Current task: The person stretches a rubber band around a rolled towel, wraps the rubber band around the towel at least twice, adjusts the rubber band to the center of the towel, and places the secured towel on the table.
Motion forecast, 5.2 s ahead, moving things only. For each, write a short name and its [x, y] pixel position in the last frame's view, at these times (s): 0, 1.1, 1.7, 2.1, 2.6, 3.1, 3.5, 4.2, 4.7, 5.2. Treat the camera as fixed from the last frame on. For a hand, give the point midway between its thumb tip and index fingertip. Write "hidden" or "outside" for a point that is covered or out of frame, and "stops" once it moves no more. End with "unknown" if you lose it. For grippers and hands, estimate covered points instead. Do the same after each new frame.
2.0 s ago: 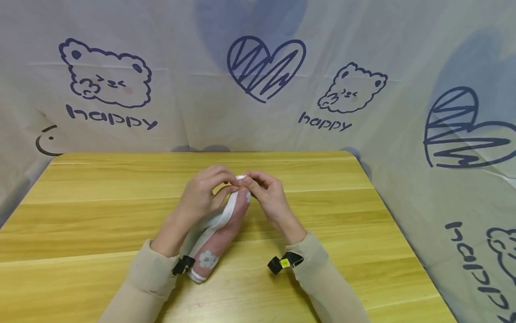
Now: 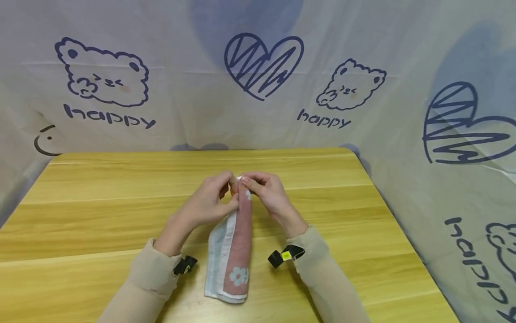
pink floral rolled towel: [234, 240] [221, 240] [225, 234] [225, 237] [239, 235] [232, 234] [235, 238] [240, 234] [242, 234] [233, 232]
yellow rubber band: [238, 188] [241, 193] [241, 189] [243, 191] [247, 194] [242, 194] [242, 192] stops

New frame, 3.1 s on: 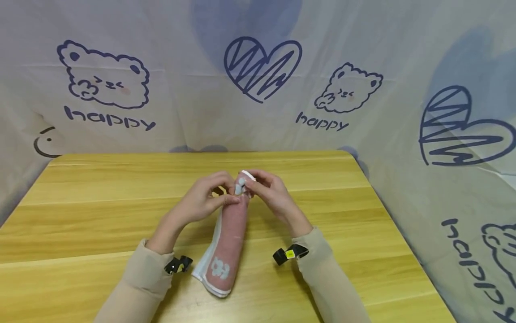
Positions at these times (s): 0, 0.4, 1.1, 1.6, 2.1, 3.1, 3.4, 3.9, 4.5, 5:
pink floral rolled towel: [231, 235] [234, 238] [239, 235] [241, 235] [232, 233] [232, 234] [237, 235] [230, 226] [232, 223] [238, 223]
yellow rubber band: [241, 195] [241, 193] [243, 194] [244, 192] [241, 190] [244, 193] [245, 194] [239, 186] stops
left hand: [235, 197] [236, 196] [243, 195] [241, 199] [235, 194] [241, 200] [243, 202] [235, 189] [237, 186] [241, 194]

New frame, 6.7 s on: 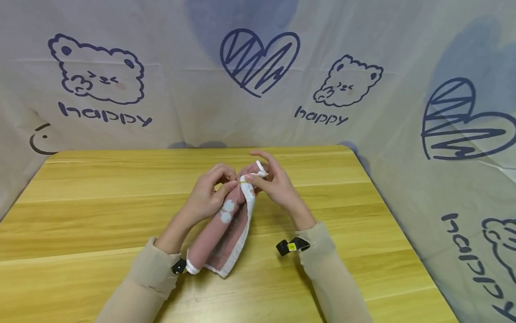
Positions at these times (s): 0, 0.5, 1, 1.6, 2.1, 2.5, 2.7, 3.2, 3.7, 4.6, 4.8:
pink floral rolled towel: [227, 222] [227, 225] [243, 224] [228, 218] [244, 223] [236, 216] [236, 217] [234, 224] [242, 222] [247, 215] [254, 213]
yellow rubber band: [244, 182] [243, 184] [250, 180] [243, 182] [252, 180] [248, 181] [247, 181] [247, 190] [252, 194] [250, 185] [257, 187]
left hand: [236, 182] [237, 184] [241, 189] [236, 183] [243, 190] [239, 183] [240, 180] [243, 188] [247, 196] [243, 190] [249, 196]
right hand: [247, 167] [243, 180] [252, 167] [246, 169] [251, 168] [250, 168] [249, 169] [246, 173] [253, 170] [251, 167] [256, 165]

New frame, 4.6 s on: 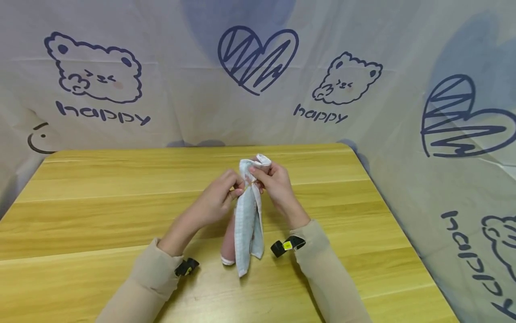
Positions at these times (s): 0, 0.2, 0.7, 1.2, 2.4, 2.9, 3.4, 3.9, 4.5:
pink floral rolled towel: [246, 214] [253, 212] [242, 212] [239, 215] [241, 211] [252, 212] [241, 205] [240, 204] [243, 210]
yellow rubber band: [249, 184] [255, 186] [248, 186] [247, 190] [239, 187] [246, 192] [240, 187] [242, 183] [243, 189]

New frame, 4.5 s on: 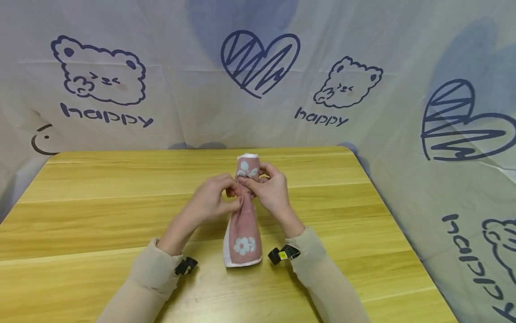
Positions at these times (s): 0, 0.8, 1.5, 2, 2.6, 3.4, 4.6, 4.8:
pink floral rolled towel: [244, 212] [244, 196] [253, 202] [248, 199] [246, 199] [244, 201] [234, 183] [231, 181]
yellow rubber band: [244, 191] [243, 188] [248, 194] [246, 191] [249, 188] [248, 192] [234, 178] [230, 177]
left hand: [239, 198] [236, 191] [242, 199] [241, 191] [245, 188] [245, 192] [230, 181] [228, 180]
right hand: [245, 172] [250, 162] [250, 166] [252, 166] [253, 166] [251, 168] [241, 174] [236, 186]

